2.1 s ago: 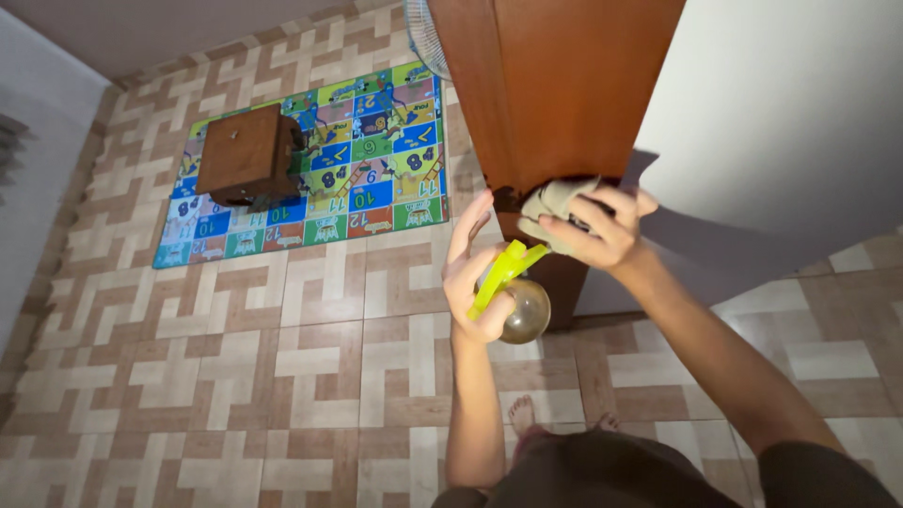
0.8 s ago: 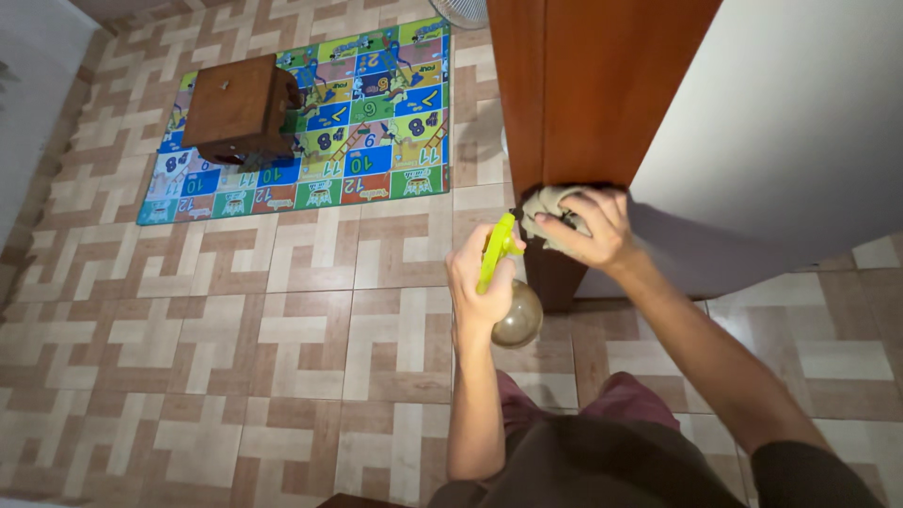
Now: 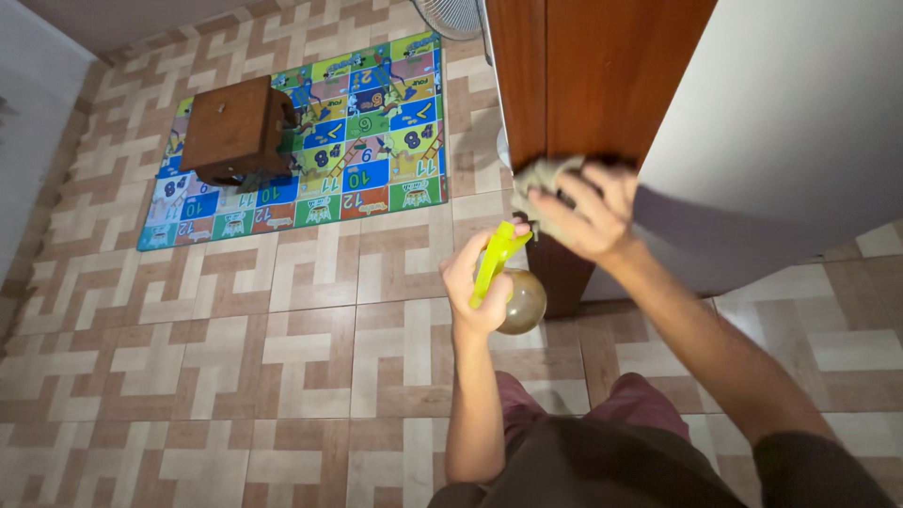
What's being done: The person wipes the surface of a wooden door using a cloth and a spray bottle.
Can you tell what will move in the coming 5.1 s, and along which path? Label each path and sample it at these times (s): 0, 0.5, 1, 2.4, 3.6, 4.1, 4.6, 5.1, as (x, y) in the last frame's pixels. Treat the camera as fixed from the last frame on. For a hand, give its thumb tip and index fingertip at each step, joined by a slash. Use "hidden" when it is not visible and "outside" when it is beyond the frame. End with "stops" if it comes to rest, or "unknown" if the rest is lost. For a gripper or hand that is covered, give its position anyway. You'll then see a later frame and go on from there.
spray bottle with yellow trigger: (509, 282) (544, 276) (567, 290) (545, 306) (548, 304) (552, 310) (548, 325) (545, 333)
grey-beige cloth: (550, 190) (585, 218) (601, 208) (562, 244) (586, 208) (562, 251) (562, 275) (567, 264)
left hand: (497, 274)/(504, 229) (536, 267)/(546, 226) (558, 282)/(565, 241) (536, 301)/(545, 266) (540, 302)/(544, 267) (548, 306)/(552, 280) (546, 320)/(551, 299) (546, 331)/(552, 311)
right hand: (531, 210)/(534, 194) (570, 238)/(567, 229) (578, 223)/(591, 218) (558, 254)/(554, 258) (561, 224)/(572, 216) (550, 259)/(551, 260) (556, 284)/(553, 285) (564, 266)/(558, 270)

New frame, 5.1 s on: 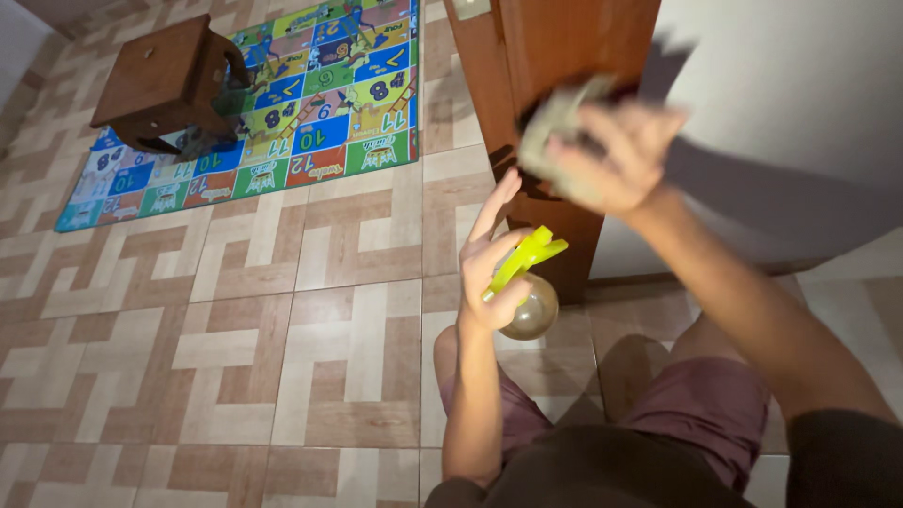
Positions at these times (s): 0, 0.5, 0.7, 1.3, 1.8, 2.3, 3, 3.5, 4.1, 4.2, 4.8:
spray bottle with yellow trigger: (522, 286) (488, 284) (483, 286) (472, 281) (479, 270) (462, 275) (487, 283) (535, 278) (539, 283) (538, 286) (521, 292)
grey-beige cloth: (567, 138) (535, 153) (531, 205) (511, 155) (489, 98) (499, 142) (546, 117) (580, 102) (590, 184) (588, 144) (566, 222)
left hand: (525, 283)/(536, 240) (472, 276)/(478, 226) (469, 269)/(476, 228) (456, 272)/(461, 230) (464, 268)/(468, 218) (448, 269)/(456, 226) (472, 277)/(483, 228) (521, 276)/(532, 227) (528, 281)/(535, 234) (526, 283)/(533, 237) (510, 291)/(516, 248)
right hand: (562, 151)/(549, 148) (529, 177)/(529, 153) (522, 225)/(513, 213) (485, 185)/(492, 155) (483, 148)/(518, 71) (469, 181)/(514, 120) (525, 164)/(550, 99) (560, 151)/(596, 75) (569, 227)/(578, 172) (554, 199)/(579, 134) (558, 234)/(539, 227)

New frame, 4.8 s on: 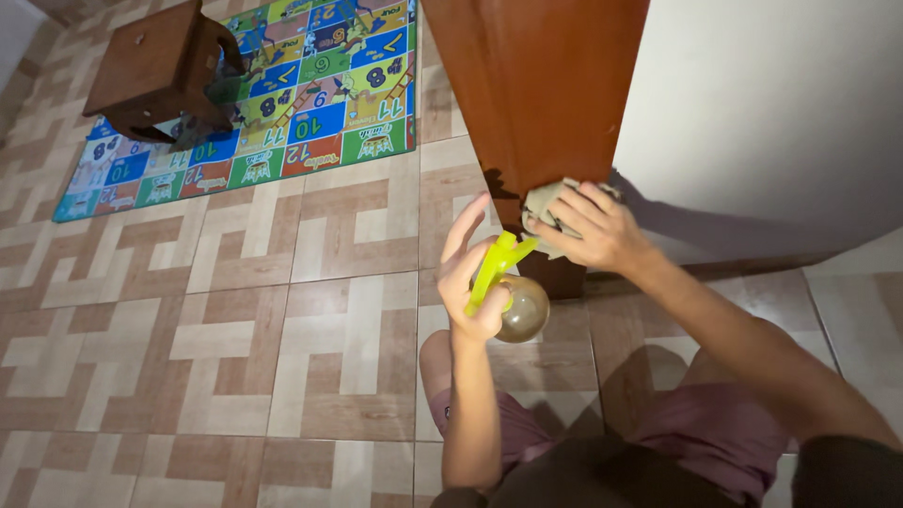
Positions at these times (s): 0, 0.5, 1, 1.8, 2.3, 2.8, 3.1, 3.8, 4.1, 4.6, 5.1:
spray bottle with yellow trigger: (509, 289) (482, 294) (484, 295) (502, 307) (530, 299) (506, 293) (500, 294) (503, 290) stops
grey-beige cloth: (560, 213) (510, 205) (516, 185) (553, 166) (576, 218) (534, 237) (542, 145) (525, 149) (524, 218) (544, 160) (582, 123)
left hand: (498, 288)/(505, 242) (474, 292)/(475, 246) (473, 294)/(476, 250) (494, 302)/(502, 260) (523, 291)/(534, 251) (495, 291)/(507, 247) (490, 289)/(500, 250) (492, 288)/(499, 241) (488, 290)/(499, 239) (494, 290)/(503, 240) (495, 286)/(506, 239)
right hand: (552, 226)/(531, 218) (501, 220)/(486, 207) (497, 210)/(486, 189) (534, 209)/(535, 171) (569, 232)/(554, 220) (537, 257)/(530, 244) (518, 179)/(516, 145) (499, 185)/(511, 150) (524, 248)/(523, 229) (533, 180)/(534, 153) (563, 144)/(590, 115)

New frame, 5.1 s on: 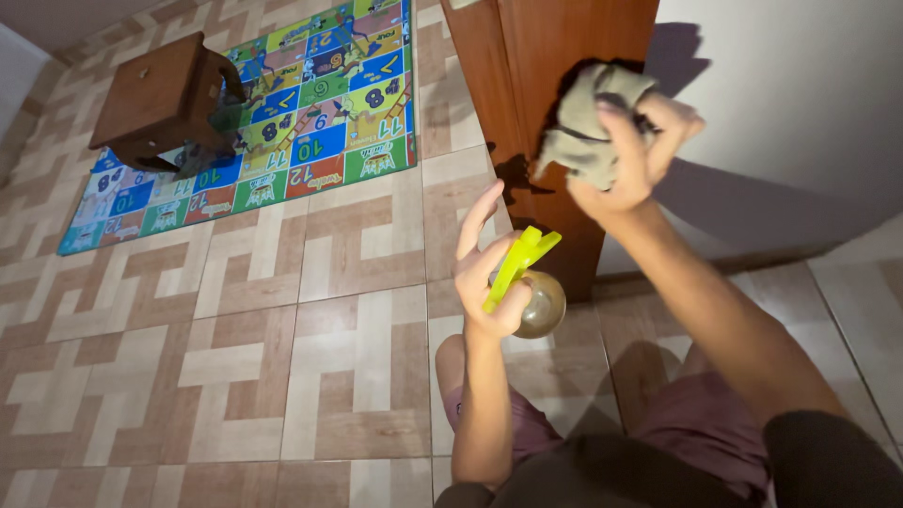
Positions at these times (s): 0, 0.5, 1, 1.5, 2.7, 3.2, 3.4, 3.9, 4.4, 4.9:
spray bottle with yellow trigger: (528, 285) (513, 284) (482, 289) (478, 280) (479, 282) (490, 286) (508, 281) (530, 275) (523, 203) hidden
grey-beige cloth: (593, 124) (552, 228) (518, 219) (502, 126) (530, 226) (555, 207) (556, 187) (567, 235) (562, 186) outside
left hand: (517, 286)/(526, 240) (503, 285)/(512, 237) (465, 292)/(469, 244) (464, 284)/(471, 235) (466, 281)/(475, 235) (476, 286)/(483, 238) (495, 282)/(502, 235) (517, 276)/(527, 233) (507, 212)/(519, 140) unknown
right hand: (574, 146)/(601, 116) (544, 244)/(538, 218) (508, 224)/(523, 205) (469, 128)/(533, 125) (519, 226)/(549, 224) (533, 222)/(580, 192) (524, 201)/(555, 172) (556, 238)/(554, 228) (557, 183)/(550, 166) outside

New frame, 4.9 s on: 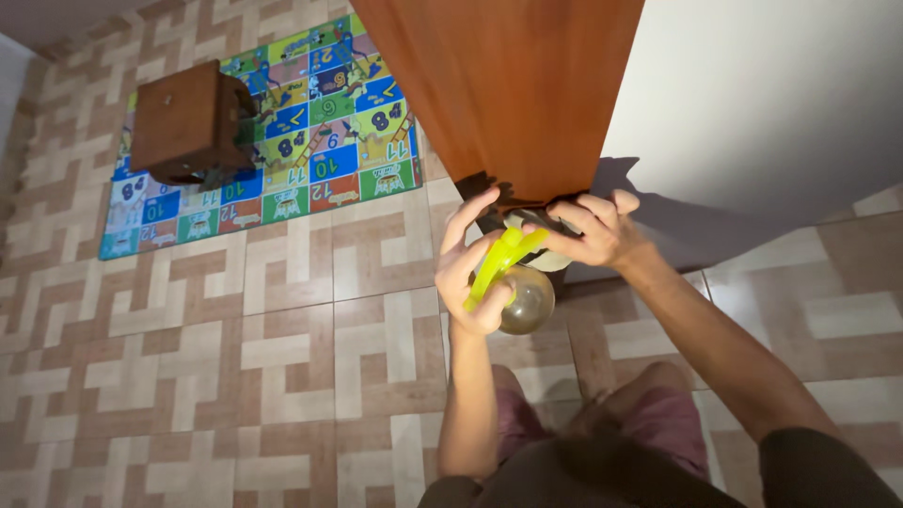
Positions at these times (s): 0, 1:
spray bottle with yellow trigger: (515, 282) (476, 263)
grey-beige cloth: (543, 243) (554, 38)
left hand: (502, 287)/(507, 238) (447, 289)/(452, 206)
right hand: (539, 228)/(534, 227) (542, 54)/outside

